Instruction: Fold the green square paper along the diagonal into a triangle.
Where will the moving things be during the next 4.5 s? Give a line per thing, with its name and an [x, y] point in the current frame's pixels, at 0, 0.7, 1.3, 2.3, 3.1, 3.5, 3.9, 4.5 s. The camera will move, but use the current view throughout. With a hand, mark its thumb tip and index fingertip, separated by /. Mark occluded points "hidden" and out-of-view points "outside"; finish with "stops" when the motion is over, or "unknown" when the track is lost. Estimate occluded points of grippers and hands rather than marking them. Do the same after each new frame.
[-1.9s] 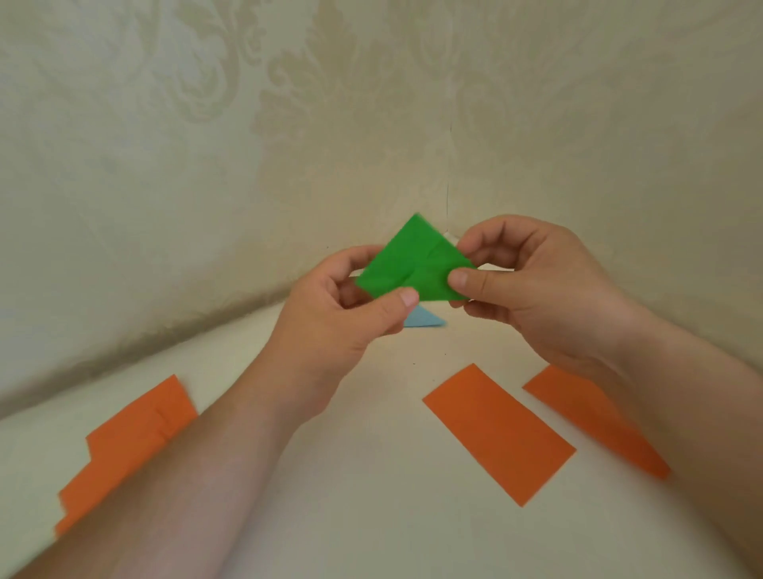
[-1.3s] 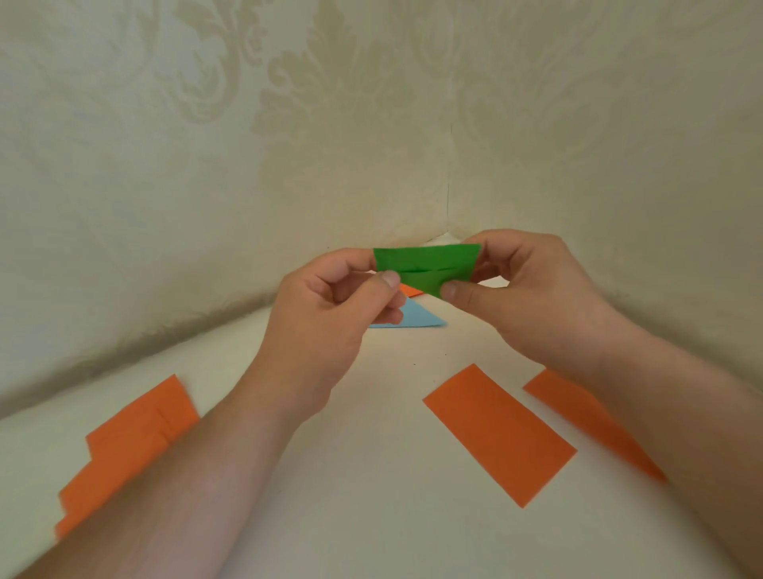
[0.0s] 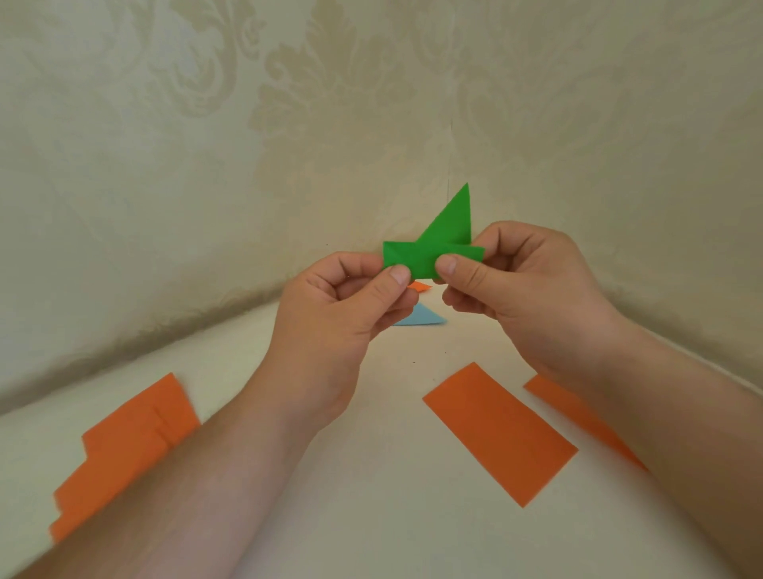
green paper: [438, 244] [434, 265] [440, 293] [448, 328] [441, 286] [435, 290] [453, 308] [443, 297]
left hand: [402, 276]/[395, 272] [411, 295]/[415, 270] [392, 277]/[401, 267] [416, 296]/[427, 300] [427, 287]/[399, 285] [449, 333]/[441, 279] [442, 349]/[443, 298] [393, 332]/[416, 292]
right hand: [439, 263]/[464, 272] [455, 265]/[448, 260] [446, 261]/[443, 272] [422, 285]/[425, 303] [445, 255]/[458, 275] [444, 262]/[466, 273] [460, 247]/[440, 228] [459, 269]/[453, 245]

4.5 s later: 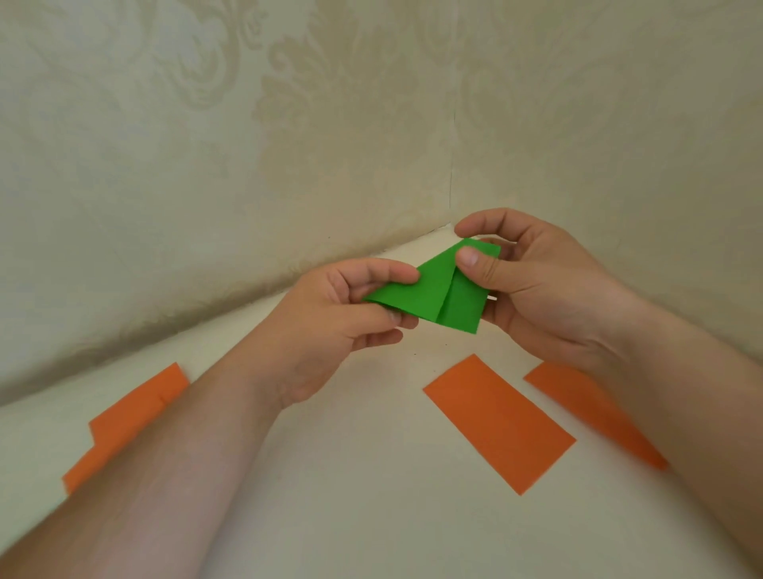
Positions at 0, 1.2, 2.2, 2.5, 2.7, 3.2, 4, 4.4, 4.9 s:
green paper: [444, 289] [415, 263] [424, 232] [425, 212] [420, 211] [419, 227] [421, 252] stops
left hand: [394, 324]/[417, 284] [396, 270]/[388, 213] [370, 293]/[394, 248] [400, 276]/[396, 255] [396, 263]/[389, 250] [400, 272]/[398, 249] [412, 288]/[413, 274] stops
right hand: [459, 260]/[454, 237] [443, 264]/[441, 263] [436, 285]/[435, 255] [446, 270]/[443, 248] [450, 252]/[453, 248] [444, 265]/[472, 254] [442, 275]/[446, 253] [441, 275]/[448, 245] [439, 279]/[438, 252]

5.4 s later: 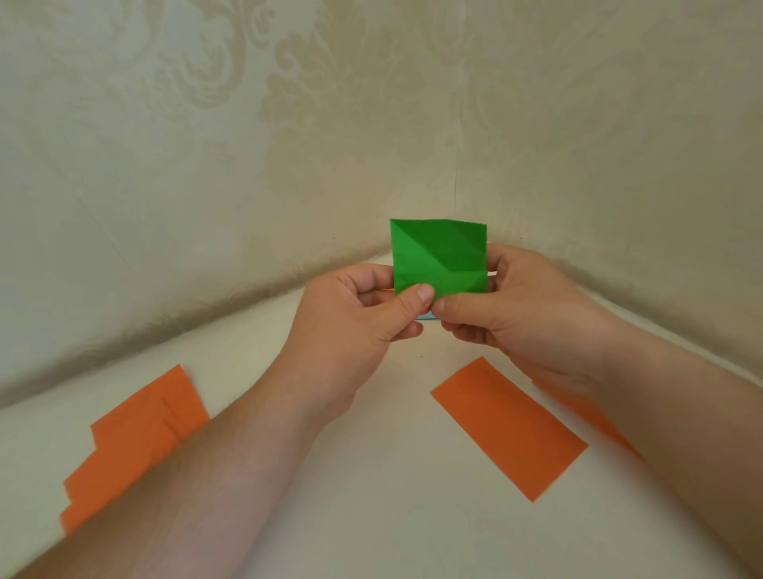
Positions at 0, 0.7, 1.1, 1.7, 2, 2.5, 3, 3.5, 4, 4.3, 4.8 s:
green paper: [439, 260] [436, 253] [423, 247] [420, 257] [415, 270] [475, 345] [471, 308] [474, 304] [474, 296] [476, 309] [470, 307]
left hand: [425, 294]/[424, 283] [424, 302]/[430, 283] [410, 297]/[419, 280] [397, 297]/[406, 283] [388, 274]/[384, 255] [449, 323]/[433, 255] [431, 301]/[429, 272] [442, 337]/[444, 275] [437, 317]/[442, 281] [446, 334]/[449, 291] [438, 333]/[452, 282]
right hand: [432, 310]/[427, 271] [441, 299]/[447, 249] [450, 286]/[452, 242] [452, 281]/[447, 261] [433, 290]/[430, 255] [443, 293]/[449, 302] [459, 253]/[462, 263] [447, 275]/[455, 243] [443, 280]/[451, 248] [442, 300]/[445, 257] [447, 276]/[453, 270]

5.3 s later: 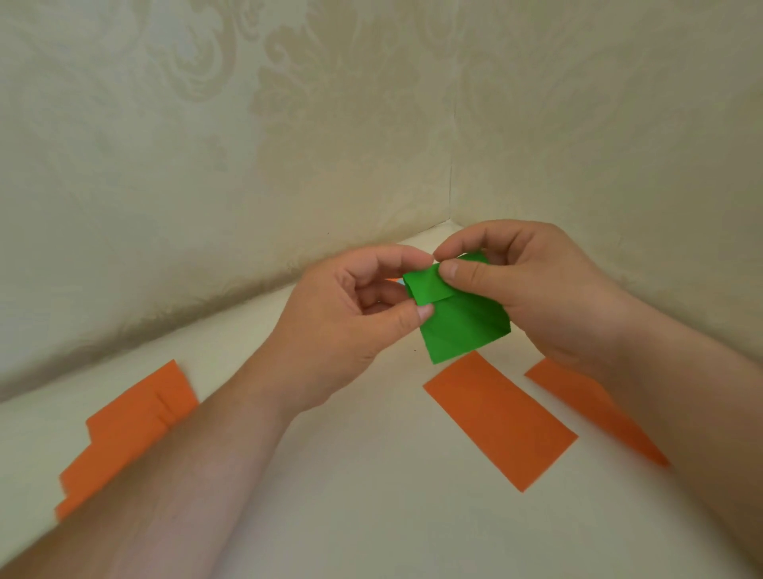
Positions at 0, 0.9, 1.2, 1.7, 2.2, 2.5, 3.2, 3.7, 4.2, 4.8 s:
green paper: [459, 307] [460, 309] [452, 304] [447, 291] [449, 288] [449, 287] [455, 283] [464, 284] [463, 285] [448, 302]
left hand: [424, 310]/[430, 263] [415, 289]/[426, 267] [408, 278]/[414, 261] [409, 279]/[412, 259] [411, 277]/[413, 253] [412, 268]/[412, 252] [413, 272]/[413, 260] [421, 284]/[424, 261] [411, 273]/[417, 266] [416, 270]/[419, 266]
right hand: [438, 271]/[438, 261] [435, 267]/[434, 267] [435, 271]/[432, 259] [423, 276]/[430, 270] [430, 267]/[436, 276] [432, 269]/[437, 274] [429, 263]/[435, 268] [435, 261]/[448, 265] [429, 260]/[443, 270] [428, 270]/[438, 247]

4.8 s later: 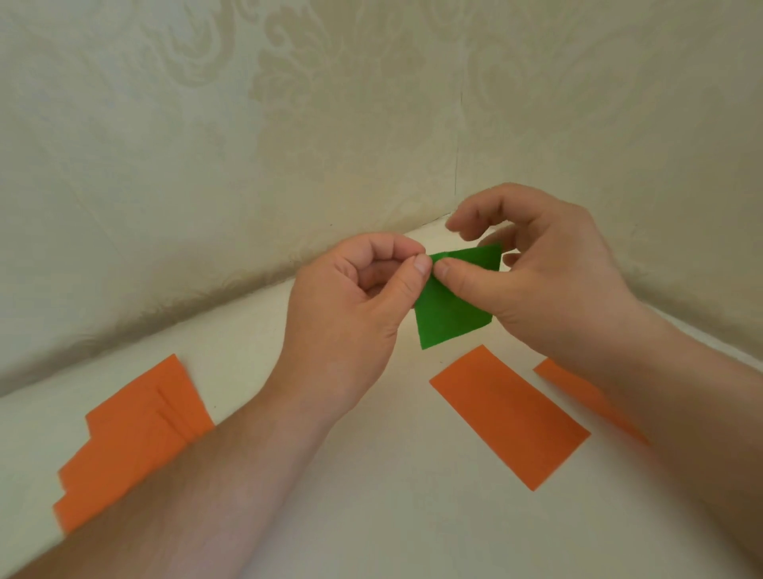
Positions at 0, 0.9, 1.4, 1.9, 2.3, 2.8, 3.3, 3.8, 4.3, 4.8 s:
green paper: [457, 295] [457, 315] [451, 312] [447, 319] [448, 325] [449, 338] [443, 317] [424, 305] [412, 311] [398, 289]
left hand: [423, 262]/[426, 258] [427, 266]/[415, 230] [443, 280]/[416, 236] [431, 286]/[411, 237] [437, 290]/[412, 240] [446, 300]/[417, 243] [443, 290]/[413, 237] [429, 294]/[391, 232] [427, 299]/[389, 199] [403, 279]/[372, 216]
right hand: [436, 261]/[447, 238] [441, 289]/[440, 260] [441, 283]/[446, 267] [446, 290]/[445, 275] [442, 277]/[439, 288] [432, 276]/[433, 293] [435, 267]/[437, 284] [441, 280]/[447, 293] [439, 288]/[438, 294] [449, 266]/[433, 246]

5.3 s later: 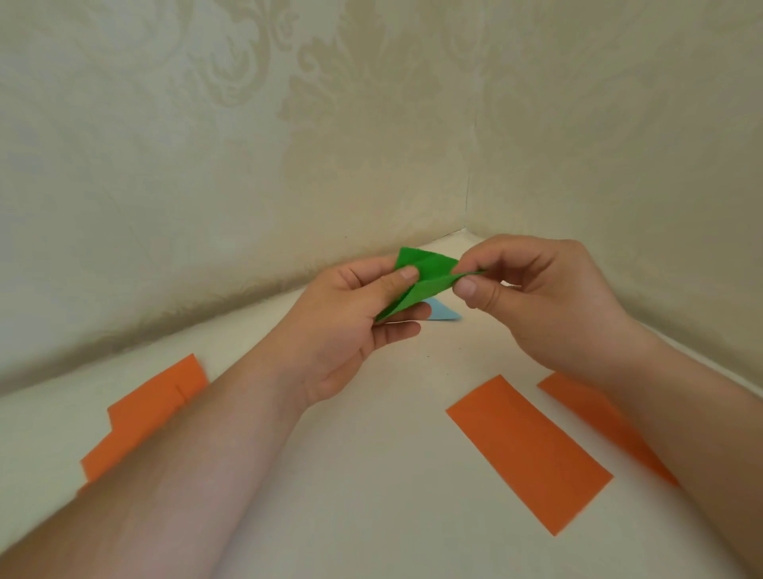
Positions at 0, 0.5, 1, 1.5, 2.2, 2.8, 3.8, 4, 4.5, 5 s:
green paper: [423, 278] [437, 277] [442, 273] [443, 277] [432, 280] [434, 283] [431, 269] [433, 268] [443, 255] [444, 247]
left hand: [410, 278]/[434, 271] [435, 287]/[440, 271] [431, 300]/[428, 264] [430, 305]/[433, 270] [420, 308]/[431, 271] [435, 305]/[425, 327] [415, 295]/[411, 311] [406, 293]/[412, 299] [413, 286]/[413, 296] [396, 275]/[398, 291]
right hand: [452, 284]/[453, 279] [466, 272]/[470, 256] [478, 269]/[480, 254] [445, 300]/[445, 271] [439, 312]/[438, 311] [452, 308]/[454, 315] [469, 283]/[468, 296] [470, 281]/[470, 296] [478, 274]/[492, 285] [489, 262]/[491, 269]

